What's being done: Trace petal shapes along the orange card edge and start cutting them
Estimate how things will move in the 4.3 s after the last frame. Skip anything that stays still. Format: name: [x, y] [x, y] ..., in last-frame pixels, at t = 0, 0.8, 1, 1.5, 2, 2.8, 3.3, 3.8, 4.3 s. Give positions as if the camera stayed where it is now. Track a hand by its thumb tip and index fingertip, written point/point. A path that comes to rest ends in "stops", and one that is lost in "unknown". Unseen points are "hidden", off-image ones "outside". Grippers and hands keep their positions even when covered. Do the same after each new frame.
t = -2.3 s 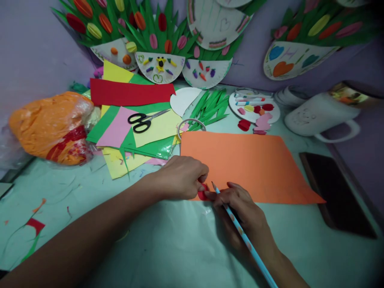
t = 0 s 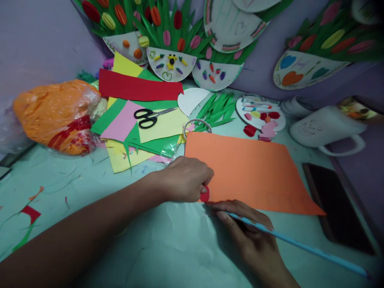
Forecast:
light blue pencil: [282, 238] [288, 235] [291, 240] [264, 222] [254, 220] [285, 243] outside [346, 244] [272, 240]
red paper petal template: [205, 194] [205, 195] [205, 194] [207, 192] [216, 186] [202, 206] [203, 206] [204, 206] [202, 209]
orange card sheet: [245, 171] [245, 171] [245, 171] [243, 167] [244, 158] [242, 187] [247, 188] [251, 188] [255, 191]
black smartphone: [337, 206] [337, 206] [337, 206] [337, 206] [337, 206] [337, 206] [345, 205] [345, 178] [338, 179]
left hand: [200, 188]/[199, 187] [198, 187]/[200, 188] [198, 186]/[199, 188] [201, 184]/[202, 185] [210, 178]/[210, 179] [195, 200]/[197, 206] [197, 201]/[199, 208] [196, 201]/[199, 206] [194, 205]/[198, 206]
right hand: [219, 211]/[210, 210] [224, 207]/[216, 205] [236, 208]/[231, 202] [238, 192]/[233, 180] [238, 192]/[227, 180] [281, 253]/[257, 235] [344, 254]/[339, 241] [342, 224]/[333, 211] [240, 212]/[237, 208]

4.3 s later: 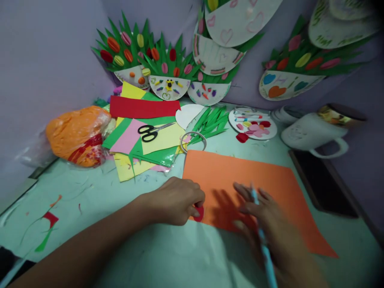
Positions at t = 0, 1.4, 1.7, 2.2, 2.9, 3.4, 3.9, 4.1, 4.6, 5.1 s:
light blue pencil: [263, 242] [262, 243] [262, 241] [225, 255] [227, 257] [226, 258] [224, 257] [225, 257] [226, 265] [225, 269]
orange card sheet: [247, 196] [259, 200] stops
left hand: [192, 210]/[195, 211] [197, 209]/[202, 211] [197, 206]/[202, 214] [192, 206]/[203, 211] [195, 226]/[203, 211] stops
right hand: [234, 217]/[230, 212] [242, 218]/[238, 216] [245, 216]/[239, 214] [226, 240]/[206, 234] [226, 238]/[206, 230] [226, 240]/[207, 233] [225, 240]/[204, 224] [226, 241]/[204, 221] [227, 240]/[207, 232] [222, 243]/[209, 244]

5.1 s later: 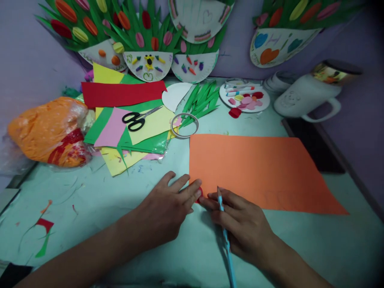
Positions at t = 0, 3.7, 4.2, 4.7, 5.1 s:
light blue pencil: [226, 239] hidden hidden [221, 213] [221, 229]
left hand: [193, 207]/[200, 193] [197, 214]/[201, 205] [199, 218]/[204, 206] [201, 223]/[205, 207] [191, 207]/[193, 205]

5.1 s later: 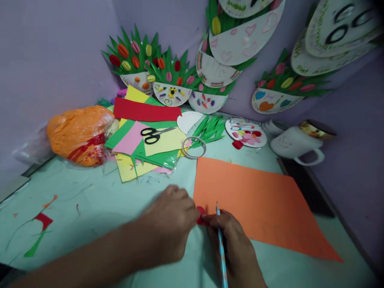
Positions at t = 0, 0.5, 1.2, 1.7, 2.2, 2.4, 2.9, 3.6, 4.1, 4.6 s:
light blue pencil: [222, 254] [223, 252] [235, 231] [235, 235] [243, 239] [246, 240] [254, 242] [267, 249] [266, 252] [264, 260]
left hand: [194, 225]/[196, 224] [202, 211]/[203, 200] [199, 205]/[202, 201] stops
right hand: [214, 237]/[205, 225] [210, 230]/[207, 229] [208, 217]/[202, 219] [206, 219]/[199, 218] [206, 222]/[199, 222] [207, 225]/[200, 226] [212, 227]/[205, 230] [219, 227]/[210, 230] [216, 229]/[208, 227] [224, 233]/[218, 226]

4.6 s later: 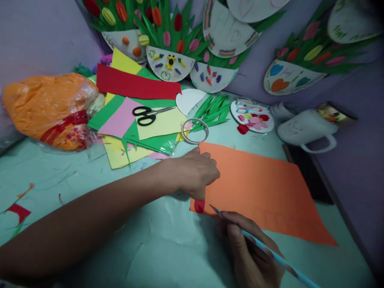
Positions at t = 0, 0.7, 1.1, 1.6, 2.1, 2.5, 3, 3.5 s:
light blue pencil: [273, 254] [325, 281] [329, 284] [329, 283] [329, 280] [327, 279] stops
left hand: [199, 196]/[202, 188] [202, 198]/[204, 184] [201, 198]/[205, 184] [201, 197]/[205, 184] [199, 197]/[204, 184] [201, 195]/[204, 184] [196, 206]/[203, 188] [197, 208]/[200, 200]
right hand: [227, 225]/[221, 217] [292, 232]/[283, 222] [293, 232]/[285, 222] [294, 234]/[286, 224] [294, 233]/[286, 224] [295, 235]/[288, 225] [291, 233]/[283, 223] [292, 232]/[283, 223]

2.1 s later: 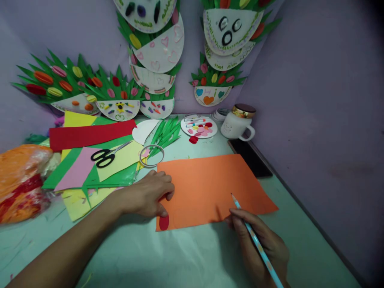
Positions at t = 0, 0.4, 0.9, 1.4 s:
left hand: [164, 216]/[166, 202] [165, 214]/[165, 203] [161, 227]/[165, 206] [160, 228]/[162, 219]

